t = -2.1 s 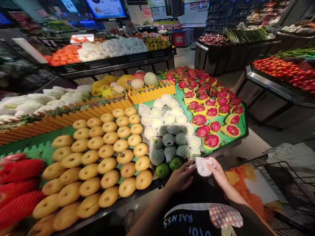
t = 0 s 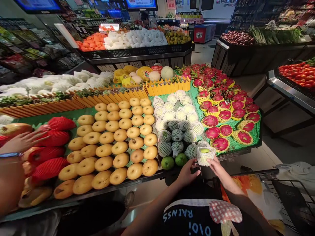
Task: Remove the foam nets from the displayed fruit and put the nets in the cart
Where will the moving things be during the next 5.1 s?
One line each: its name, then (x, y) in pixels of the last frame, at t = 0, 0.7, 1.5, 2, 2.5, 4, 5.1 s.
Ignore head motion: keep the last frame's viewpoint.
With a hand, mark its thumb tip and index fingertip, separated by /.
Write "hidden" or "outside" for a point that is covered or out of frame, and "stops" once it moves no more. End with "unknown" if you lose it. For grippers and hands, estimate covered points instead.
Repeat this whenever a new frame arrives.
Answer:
green guava: (205, 153) (192, 164) (209, 164) (222, 165) (215, 163) (193, 157) (193, 157)
white foam net: (205, 155) (192, 166) (199, 168) hidden hidden hidden hidden
guava in white foam net: (191, 151) (191, 151) (191, 151) (191, 151) (194, 153) (189, 143) (173, 125)
left hand: (200, 173)/(198, 158) (198, 172)/(189, 156) (189, 170)/(193, 165) (188, 156)/(191, 148) (196, 160)/(193, 147) (191, 147)/(190, 137) (174, 130)/(171, 121)
right hand: (206, 159)/(201, 152) (199, 169)/(191, 165) (209, 166)/(205, 161) (231, 163)/(213, 162) (219, 161)/(211, 160) (193, 161)/(193, 153) (204, 157)/(202, 152)

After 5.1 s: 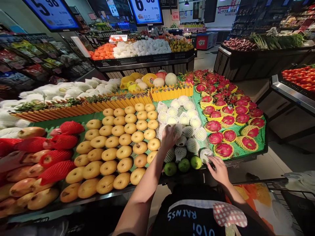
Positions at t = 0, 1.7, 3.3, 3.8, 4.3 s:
green guava: hidden (174, 131) (217, 184) (210, 174) (209, 173)
white foam net: hidden (174, 131) (217, 184) (210, 174) (207, 170)
left hand: (177, 136)/(175, 126) (181, 134)/(171, 129) (215, 202)/(220, 185) (203, 176)/(203, 178) (196, 161)/(194, 164)
right hand: (207, 164)/(205, 158) (234, 186)/(234, 184) (216, 188)/(212, 174) (212, 178)/(209, 167) (209, 182)/(212, 167)

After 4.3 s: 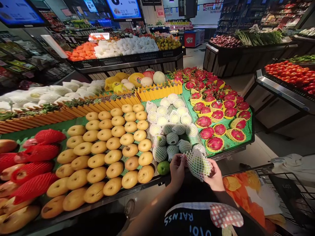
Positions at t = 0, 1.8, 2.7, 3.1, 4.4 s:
green guava: (200, 166) (199, 154) hidden hidden hidden
green guava: (173, 153) hidden (187, 159) (192, 161) (204, 163)
white foam net: (173, 153) hidden (186, 157) (192, 161) (190, 160)
right hand: (200, 174)/(203, 161) (201, 160)/(199, 151) (190, 160)/(190, 149) (198, 161)/(196, 151) (201, 173)/(201, 154)

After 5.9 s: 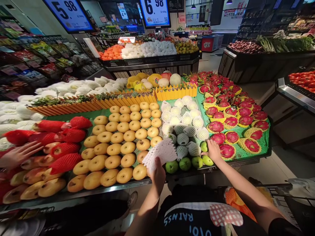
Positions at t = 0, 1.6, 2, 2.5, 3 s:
green guava: (194, 149) (196, 160) (195, 159) (203, 160) (205, 152)
white foam net: (194, 149) (196, 159) (196, 158) (199, 160) hidden
left hand: (156, 157)/(153, 153) (200, 170)/(192, 149) (197, 166)/(187, 152) (198, 170)/(192, 154) unknown
right hand: (204, 151)/(206, 143) (205, 147)/(191, 148) (199, 174)/(192, 171) (200, 172)/(202, 151) (208, 152)/(202, 150)

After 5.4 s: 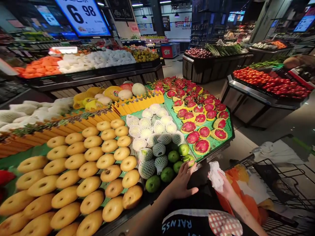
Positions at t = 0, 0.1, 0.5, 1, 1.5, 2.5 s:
white foam net: (216, 176) (222, 179) hidden hidden hidden hidden
left hand: (197, 192)/(197, 164) (196, 189)/(196, 163) (185, 173)/(187, 161) (155, 159)/(150, 159) (153, 173)/(147, 161) (152, 172)/(146, 162)
right hand: (217, 172)/(210, 176) (224, 172)/(219, 177) unknown

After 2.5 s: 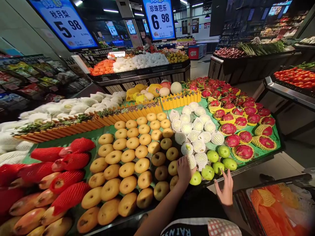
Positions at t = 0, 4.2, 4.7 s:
green guava: hidden (199, 146) (215, 148)
white foam net: hidden (199, 146) (214, 148)
left hand: (193, 167)/(187, 156) (203, 152)/(196, 141) (222, 157)/(211, 140)
right hand: (216, 180)/(221, 170) (243, 146)/(245, 140) (222, 143)/(209, 145)

